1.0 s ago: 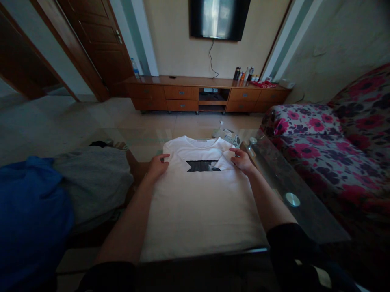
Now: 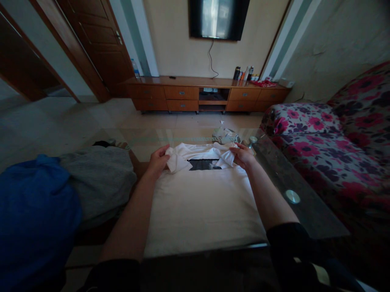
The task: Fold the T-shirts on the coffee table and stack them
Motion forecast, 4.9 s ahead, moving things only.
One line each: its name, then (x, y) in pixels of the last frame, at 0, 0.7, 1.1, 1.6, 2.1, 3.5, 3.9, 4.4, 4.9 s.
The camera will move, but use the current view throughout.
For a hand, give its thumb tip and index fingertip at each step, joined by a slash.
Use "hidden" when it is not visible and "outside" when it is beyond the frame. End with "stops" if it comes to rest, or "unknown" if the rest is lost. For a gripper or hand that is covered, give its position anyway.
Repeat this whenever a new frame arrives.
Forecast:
white T-shirt: (204, 197) (205, 201) (209, 220) (206, 211) (206, 211) (207, 205) (206, 204) (206, 205) (206, 207)
left hand: (171, 155)/(169, 146) (167, 154)/(162, 143) (145, 211)/(146, 190) (158, 243)/(163, 223) (171, 243)/(175, 231) (150, 233)/(140, 232) (150, 232)/(143, 237) (145, 236)/(139, 238) (182, 286)/(189, 276)
right hand: (229, 148)/(233, 144) (236, 146)/(238, 145) (279, 208)/(278, 203) (269, 227)/(257, 209) (246, 235)/(240, 215) (270, 223)/(277, 221) (269, 222)/(275, 223) (273, 221)/(278, 221) (259, 266)/(254, 252)

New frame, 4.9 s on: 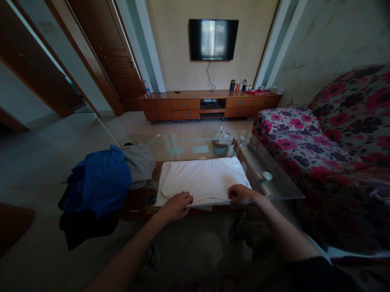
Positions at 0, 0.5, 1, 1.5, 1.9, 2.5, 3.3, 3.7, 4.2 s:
left hand: (188, 209)/(191, 206) (184, 204)/(186, 203) (187, 205)/(188, 202) (189, 177)/(187, 169) (192, 167)/(191, 160) (188, 164)/(183, 157) (183, 165)/(179, 159) (183, 168)/(179, 160) (175, 176)/(168, 168)
right hand: (233, 205)/(231, 200) (231, 197)/(231, 195) (227, 198)/(229, 196) (218, 177)/(219, 168) (205, 165)/(209, 156) (214, 161)/(219, 155) (219, 163)/(226, 156) (217, 165)/(221, 157) (227, 168)/(234, 160)

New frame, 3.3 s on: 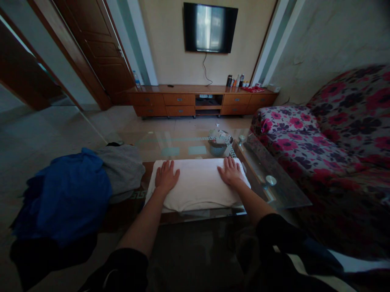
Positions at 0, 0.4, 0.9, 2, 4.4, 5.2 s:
left hand: (179, 170)/(174, 162) (178, 173)/(174, 164) (168, 184)/(160, 174) (158, 201)/(153, 203) unknown
right hand: (220, 167)/(227, 158) (218, 169)/(222, 160) (230, 173)/(237, 164) (220, 192)/(223, 178) (209, 174)/(209, 170) (216, 178)/(217, 173)

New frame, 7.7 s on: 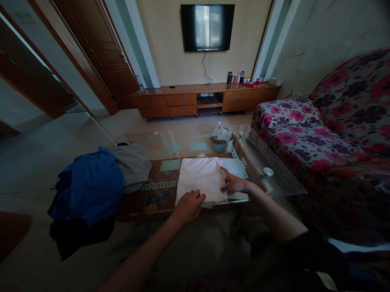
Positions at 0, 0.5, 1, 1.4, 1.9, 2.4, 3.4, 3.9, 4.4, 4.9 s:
left hand: (199, 203)/(204, 200) (201, 208)/(212, 199) (189, 199)/(198, 195) (198, 207)/(199, 190) (186, 199)/(195, 190) (197, 198)/(195, 197) (199, 178)/(197, 165) (187, 173)/(181, 164) (204, 191)/(205, 179) (199, 217)/(211, 202)
right hand: (222, 191)/(222, 167) (224, 181)/(227, 168) (215, 191)/(217, 185) (227, 186)/(219, 175) (226, 185)/(220, 181) (220, 182)/(222, 182) (193, 173)/(194, 164) (208, 165)/(215, 157) (206, 185)/(206, 173) (223, 180)/(230, 174)

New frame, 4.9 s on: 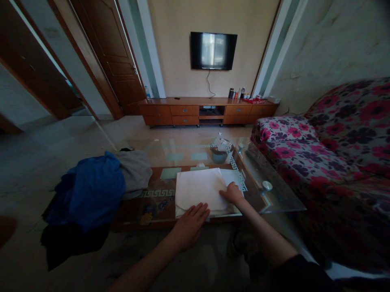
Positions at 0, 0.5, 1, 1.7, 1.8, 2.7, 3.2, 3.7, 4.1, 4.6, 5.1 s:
white T-shirt: (202, 191) (213, 188) (260, 186) (264, 181) stops
blue printed T-shirt: (89, 191) (89, 191) (89, 191) (89, 191) (89, 191) (88, 183) (161, 179) (208, 200) (205, 208) (197, 204) (203, 201)
left hand: (199, 229)/(211, 213) (208, 235)/(216, 229) (206, 235)/(211, 232) (198, 234)/(202, 233) (196, 230)/(201, 228) (117, 183)/(110, 183) (192, 205)/(191, 195) (199, 202)/(198, 214) (199, 204)/(201, 197) (196, 202)/(196, 201) (187, 194)/(178, 185)
right hand: (223, 191)/(230, 186) (232, 178)/(232, 182) (270, 183)/(279, 182) (244, 180)/(246, 174) (243, 180)/(246, 174) (230, 184)/(229, 185) (211, 188)/(204, 192) (216, 189)/(213, 188) (210, 203)/(206, 201) (212, 192)/(213, 184) (225, 179)/(224, 179)

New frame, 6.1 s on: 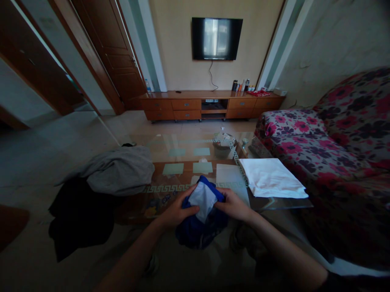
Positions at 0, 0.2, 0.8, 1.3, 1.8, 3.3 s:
blue printed T-shirt: (202, 214) (205, 209) (204, 206) (206, 213) (208, 209) (203, 205)
left hand: (199, 207)/(199, 187) (192, 196)/(194, 182) (180, 188)/(181, 184) (185, 192)/(185, 188) (179, 185)/(175, 188) (169, 176)/(171, 181)
right hand: (211, 205)/(207, 199) (226, 181)/(230, 187) (242, 188)/(234, 177) (240, 199)/(233, 199) (250, 194)/(237, 183) (239, 177)/(241, 177)

